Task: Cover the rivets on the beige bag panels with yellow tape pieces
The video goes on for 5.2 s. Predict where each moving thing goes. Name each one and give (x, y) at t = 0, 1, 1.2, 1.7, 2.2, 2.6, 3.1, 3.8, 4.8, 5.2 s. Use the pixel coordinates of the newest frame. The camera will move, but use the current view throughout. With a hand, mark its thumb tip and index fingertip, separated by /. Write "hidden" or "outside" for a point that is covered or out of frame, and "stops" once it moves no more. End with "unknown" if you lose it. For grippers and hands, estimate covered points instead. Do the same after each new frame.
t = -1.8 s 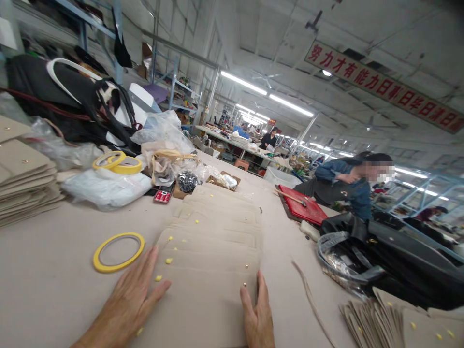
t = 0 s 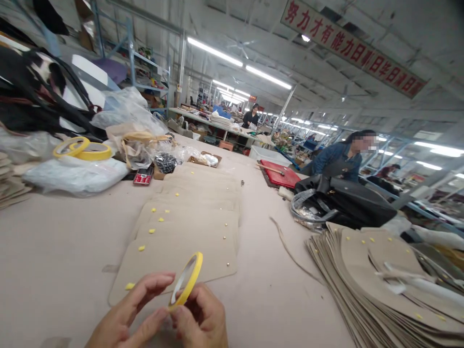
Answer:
yellow tape roll: (186, 281) (193, 281) (192, 282) (190, 286) (193, 275) (194, 266) (195, 269) (196, 267) (191, 271) (197, 265)
small yellow tape piece: hidden hidden hidden hidden hidden (231, 262) (229, 263) (228, 265) (219, 289) (219, 289)
right hand: (173, 308)/(170, 307) (220, 293)/(210, 277) (215, 289)/(204, 283) (217, 293)/(210, 299) (222, 278)/(221, 286) (230, 255)/(233, 266) (231, 262)/(228, 267) (231, 263)/(229, 269) (217, 278)/(209, 283) (218, 266)/(218, 273)

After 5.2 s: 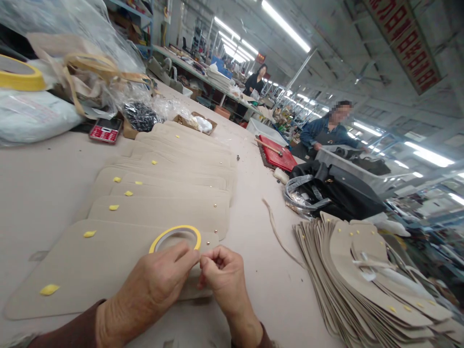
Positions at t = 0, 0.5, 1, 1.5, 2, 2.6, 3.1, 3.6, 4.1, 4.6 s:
yellow tape roll: (175, 247) (172, 245) (175, 248) (174, 248) (169, 250) (176, 256) (187, 231) (182, 234) (181, 233) (180, 227)
beige bag panel with rivets: (156, 213) (156, 213) (156, 213) (156, 213) (156, 213) (156, 213) (156, 213) (156, 213) (156, 213) (148, 228)
small yellow tape piece: (201, 257) (207, 240) (203, 238) (202, 241) (204, 255) stops
left hand: (187, 261)/(191, 271) (183, 263)/(189, 273) (182, 267)/(187, 276) (179, 268)/(186, 276) (184, 264)/(197, 249) (188, 266)/(195, 275) (196, 248)/(201, 257) (192, 253)/(193, 257) (190, 249)/(194, 255) (185, 243)/(195, 248)
right hand: (201, 259)/(200, 266) (209, 239)/(212, 247) (209, 242)/(207, 246) (211, 243)/(205, 249) (209, 257)/(203, 254) (209, 268)/(199, 271) (220, 232)/(219, 237) (216, 229)/(214, 233) (219, 233)/(214, 235) (216, 254)/(212, 259)

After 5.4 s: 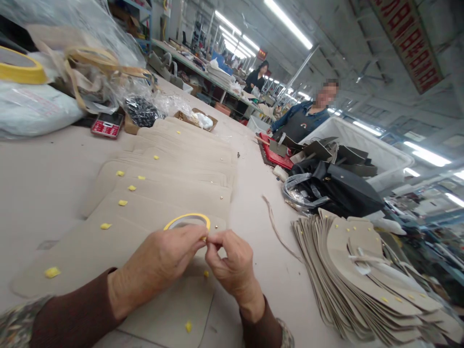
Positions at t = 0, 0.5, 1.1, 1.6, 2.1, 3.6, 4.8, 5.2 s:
yellow tape roll: (187, 231) (186, 226) (187, 226) (188, 224) (186, 228) (188, 229) (188, 220) (188, 222)
small yellow tape piece: hidden hidden hidden (220, 227) (214, 228) hidden (208, 251) (208, 251)
left hand: (199, 241)/(204, 242) (200, 231)/(203, 237) (199, 232)/(202, 242) (196, 240)/(201, 245) (194, 245)/(196, 251) (198, 241)/(212, 223) (198, 233)/(201, 240) (197, 238)/(199, 243)
right hand: (216, 244)/(205, 249) (217, 238)/(213, 228) (216, 238)/(207, 240) (221, 226)/(222, 235) (218, 226)/(216, 233) (210, 243)/(202, 240) (222, 221)/(222, 229) (219, 223)/(218, 229)

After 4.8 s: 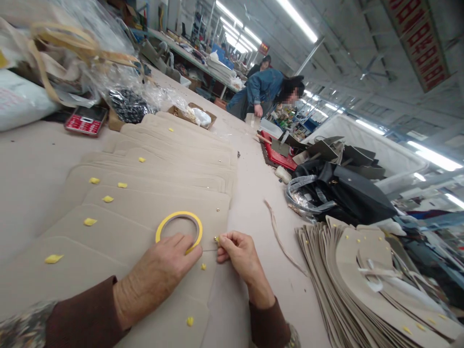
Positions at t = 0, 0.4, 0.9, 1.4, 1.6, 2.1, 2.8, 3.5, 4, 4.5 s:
yellow tape roll: (179, 235) (180, 235) (176, 232) (177, 240) (177, 244) (174, 245) (180, 233) (175, 236) (176, 238) (177, 242)
left hand: (190, 251)/(194, 259) (190, 255)/(191, 262) (188, 247)/(191, 254) (188, 253)/(206, 242) (189, 261)/(207, 242) (185, 256)/(190, 267) (189, 253)/(191, 260) (184, 250)/(189, 258) (191, 253)/(207, 236) (191, 251)/(196, 260)
right hand: (219, 235)/(220, 244) (216, 235)/(215, 242) (218, 239)/(213, 245) (214, 256)/(208, 255) (206, 260)/(197, 257) (206, 261)/(197, 264) (214, 228)/(213, 235) (217, 228)/(212, 232) (211, 252)/(204, 248) (211, 259)/(201, 260)

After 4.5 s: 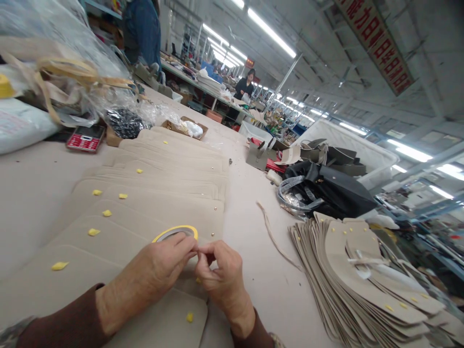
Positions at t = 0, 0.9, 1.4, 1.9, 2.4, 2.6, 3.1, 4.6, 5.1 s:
yellow tape roll: (175, 243) (177, 235) (170, 225) (175, 232) (176, 236) (175, 237) (173, 229) (149, 214) (141, 228)
left hand: (188, 249)/(192, 258) (186, 250)/(190, 258) (181, 236)/(186, 240) (185, 244)/(200, 234) (188, 251)/(196, 250) (185, 246)/(188, 257) (180, 243)/(184, 252) (163, 226)/(168, 231) (152, 244)/(169, 229)
right hand: (206, 255)/(197, 257) (213, 233)/(210, 238) (213, 234)/(210, 239) (208, 252)/(203, 254) (205, 252)/(195, 259) (203, 250)/(196, 254) (212, 228)/(213, 235) (208, 221)/(194, 216) (195, 227)/(188, 222)

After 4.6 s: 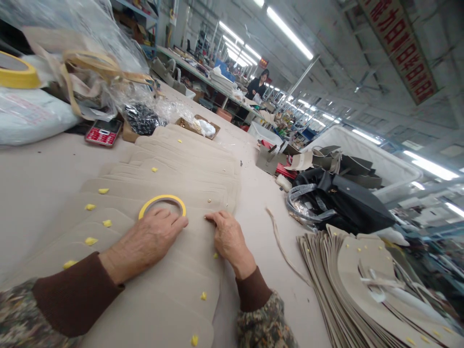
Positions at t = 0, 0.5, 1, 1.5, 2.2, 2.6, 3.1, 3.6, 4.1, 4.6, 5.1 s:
yellow tape roll: (162, 214) (157, 231) (161, 246) (171, 241) (171, 234) (172, 237) (171, 238) (169, 239) (177, 244) (181, 235) (172, 230)
small yellow tape piece: hidden hidden hidden hidden (203, 249) (207, 249) hidden hidden hidden (199, 271) (199, 271)
left hand: (175, 228)/(179, 233) (167, 249)/(184, 234) (171, 267)/(188, 251) (190, 266)/(191, 263) (179, 252)/(183, 260) (181, 253)/(184, 260) unknown
right hand: (219, 225)/(205, 219) (209, 233)/(201, 227) (174, 259)/(163, 273) (190, 254)/(189, 269) (207, 247)/(204, 255) (212, 245)/(214, 245) unknown

